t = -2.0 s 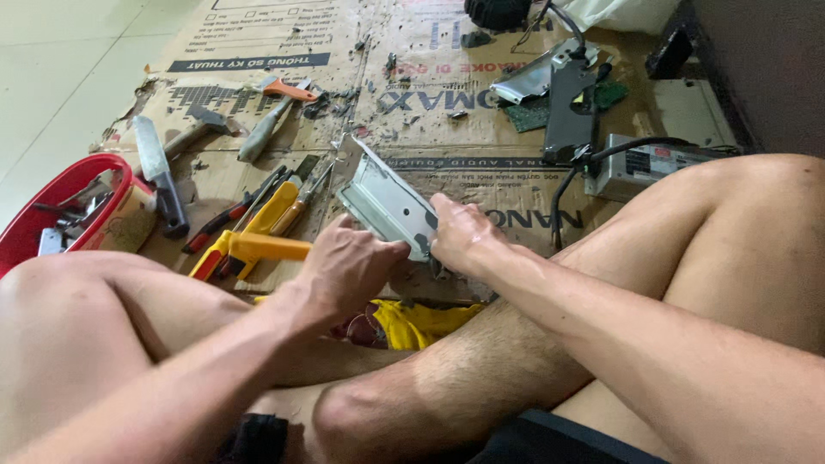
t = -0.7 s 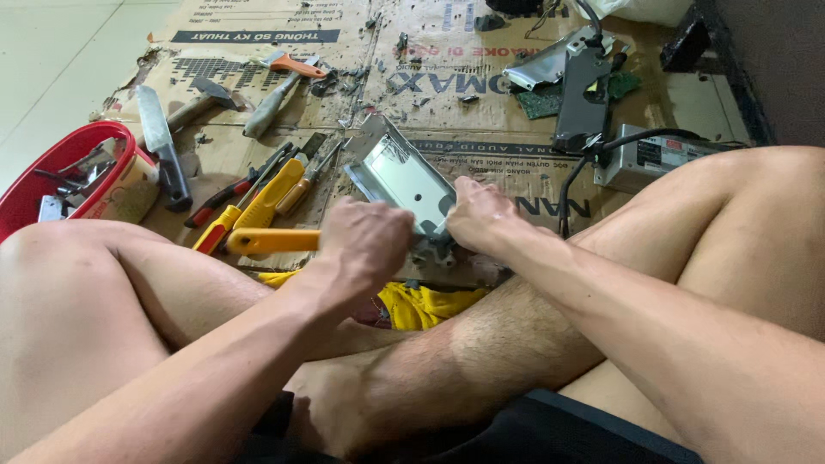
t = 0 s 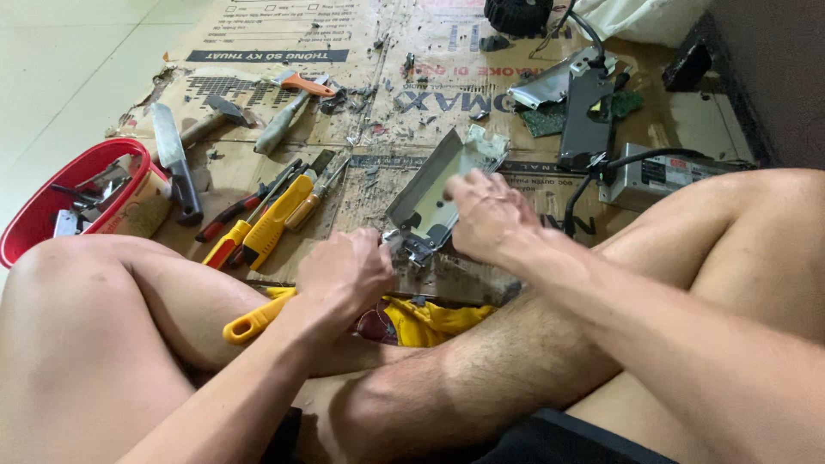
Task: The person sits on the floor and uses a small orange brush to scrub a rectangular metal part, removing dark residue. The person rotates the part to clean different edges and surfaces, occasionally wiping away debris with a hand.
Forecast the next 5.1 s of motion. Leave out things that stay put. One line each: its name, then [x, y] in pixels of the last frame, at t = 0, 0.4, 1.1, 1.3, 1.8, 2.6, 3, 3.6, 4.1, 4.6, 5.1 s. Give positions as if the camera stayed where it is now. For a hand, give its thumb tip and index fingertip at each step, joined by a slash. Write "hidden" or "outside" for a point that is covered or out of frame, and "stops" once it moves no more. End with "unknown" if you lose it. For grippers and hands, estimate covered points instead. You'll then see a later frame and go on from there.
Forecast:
rectangular metal casing: [438, 193] [440, 223] [447, 187] [448, 195] [438, 205] [427, 244] [413, 261] [412, 267] [404, 263] stops
yellow-handled knife: [286, 303] [230, 315] [273, 289] [308, 268] [298, 257] [283, 239] [284, 242] [284, 254] [269, 261] [270, 257] [271, 267]
left hand: [385, 243]/[373, 258] [357, 219]/[349, 232] [374, 237]/[377, 250] [405, 239]/[403, 254] [381, 236]/[368, 233] [402, 184]/[368, 187] [352, 219]/[350, 232] [367, 230]/[366, 238] [342, 227]/[342, 232] [358, 222]/[343, 234] [358, 229]/[340, 242]
right hand: [464, 223]/[459, 215] [401, 231]/[409, 231] [473, 216]/[482, 192] [469, 216]/[476, 194] [418, 238]/[432, 261] [458, 235]/[461, 244] [437, 271]/[450, 249] [448, 267]/[441, 250] [438, 257]/[429, 245] [432, 254]/[426, 245] [424, 256]/[428, 243]

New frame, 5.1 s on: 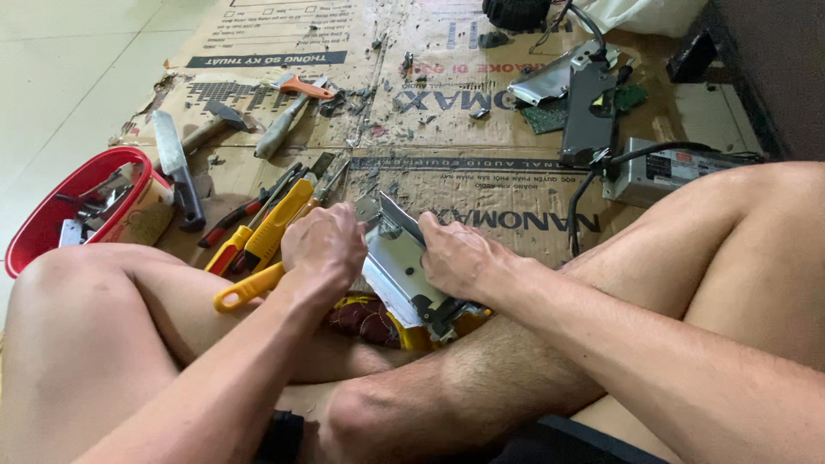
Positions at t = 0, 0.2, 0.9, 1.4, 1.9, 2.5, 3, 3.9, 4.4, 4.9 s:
left hand: [362, 234]/[345, 247] [363, 229]/[344, 242] [351, 237]/[338, 238] [352, 240]/[352, 244] [339, 230]/[348, 240] [354, 244]/[359, 251] stops
right hand: [428, 260]/[432, 247] [432, 261]/[431, 252] [436, 257]/[428, 247] [449, 261]/[434, 247] [454, 256]/[449, 248] [456, 260]/[455, 253] [443, 259]/[448, 254] [439, 259]/[443, 253] stops

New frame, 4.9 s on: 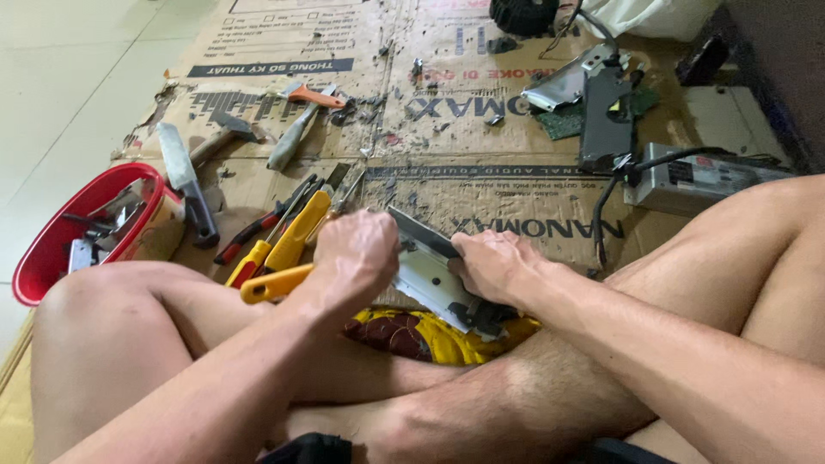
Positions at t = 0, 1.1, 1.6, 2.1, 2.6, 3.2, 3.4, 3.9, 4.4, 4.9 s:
yellow-handled knife: [304, 276] [302, 280] [312, 279] [314, 287] [307, 285] [302, 280] [320, 282] [315, 279] [282, 291] [258, 296]
left hand: [381, 256]/[380, 260] [374, 253]/[371, 261] [390, 253]/[386, 263] [390, 263]/[392, 272] [381, 263]/[380, 269] [371, 248]/[369, 259] [392, 251]/[389, 262] [388, 247]/[387, 257] [378, 247]/[368, 261] [359, 243]/[353, 259]

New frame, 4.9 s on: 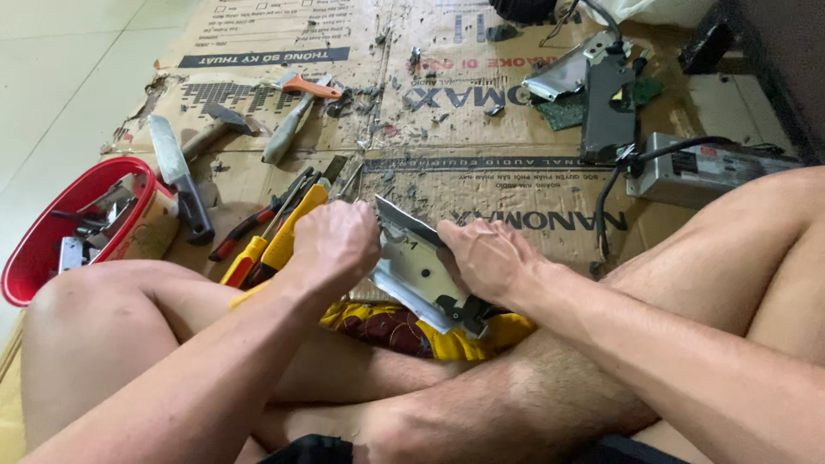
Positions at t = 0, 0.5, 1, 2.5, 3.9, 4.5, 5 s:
yellow-handled knife: [258, 290] [257, 302] [255, 314] [243, 316] [274, 306] [273, 252] [291, 271]
left hand: [361, 236]/[354, 252] [378, 254]/[368, 270] [367, 255]/[360, 265] [354, 256]/[350, 264] [374, 258]/[374, 267] [345, 239]/[345, 249] [374, 255]/[374, 263]
right hand: [462, 255]/[458, 260] [460, 242]/[449, 246] [458, 247]/[450, 249] [442, 248]/[452, 248] [452, 241]/[447, 251] [445, 255]/[449, 257] [441, 259]/[448, 258]

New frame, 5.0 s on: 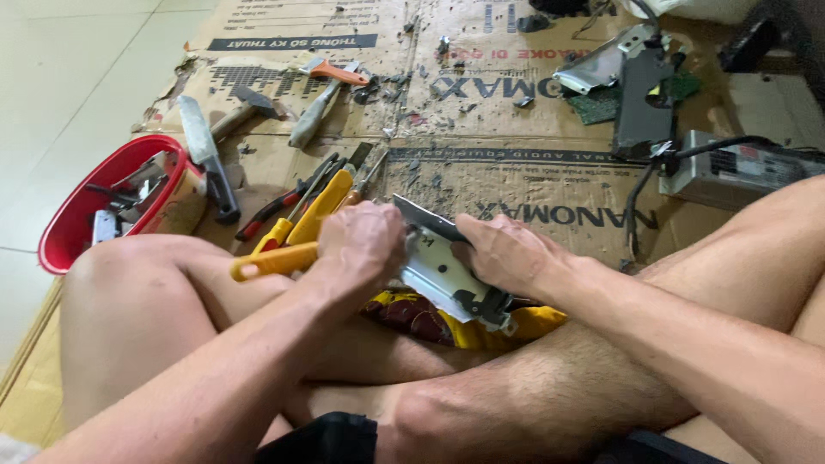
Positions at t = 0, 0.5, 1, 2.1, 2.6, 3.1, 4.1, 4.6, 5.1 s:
rectangular metal casing: [438, 262] [434, 261] [438, 260] [433, 263] [439, 263] [435, 261] [494, 190] [486, 171] [483, 170]
yellow-handled knife: [309, 255] [305, 260] [317, 265] [297, 264] [314, 265] [290, 258] [337, 269] stops
small orange brush: [333, 71] [333, 71] [333, 71] [333, 71] [333, 71] [333, 71] [333, 71] [333, 71] [350, 45]
left hand: [392, 243]/[392, 251] [384, 242]/[378, 248] [400, 248]/[393, 251] [390, 240]/[378, 252] [398, 248]/[398, 263] [372, 237]/[367, 250] [368, 157]/[351, 151] [377, 107]/[367, 95] [374, 97]/[360, 74]
right hand: [460, 250]/[467, 249] [462, 249]/[467, 253] [453, 248]/[467, 246] [457, 252]/[465, 249] [460, 252]/[465, 252] [470, 252]/[478, 252] [542, 194]/[536, 188] [537, 170]/[532, 171] [539, 173]/[527, 174]

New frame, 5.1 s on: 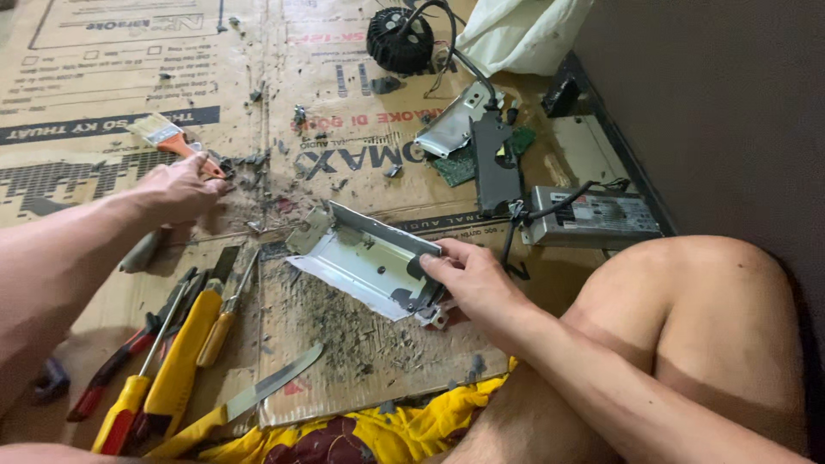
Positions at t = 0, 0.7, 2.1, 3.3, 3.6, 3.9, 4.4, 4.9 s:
rectangular metal casing: [367, 262] [362, 267] [406, 310] [410, 305] [410, 306] [403, 307] [411, 306] [401, 285]
small orange brush: [178, 146] [150, 147] [289, 308] [265, 239] [264, 234] [299, 279] [276, 272] [200, 280]
left hand: [228, 181]/[204, 153] [229, 194]/[205, 193] [313, 283]/[333, 303] [294, 233]/[297, 257] [297, 240]/[303, 242] [316, 280]/[318, 303] [297, 270]/[304, 275] [253, 312]/[193, 276]
right hand: [422, 258]/[411, 255] [417, 266]/[405, 260] [468, 305]/[449, 303] [475, 295]/[454, 292] [468, 304]/[446, 301] [474, 305]/[450, 300] [467, 295]/[447, 292] [458, 281]/[460, 270]

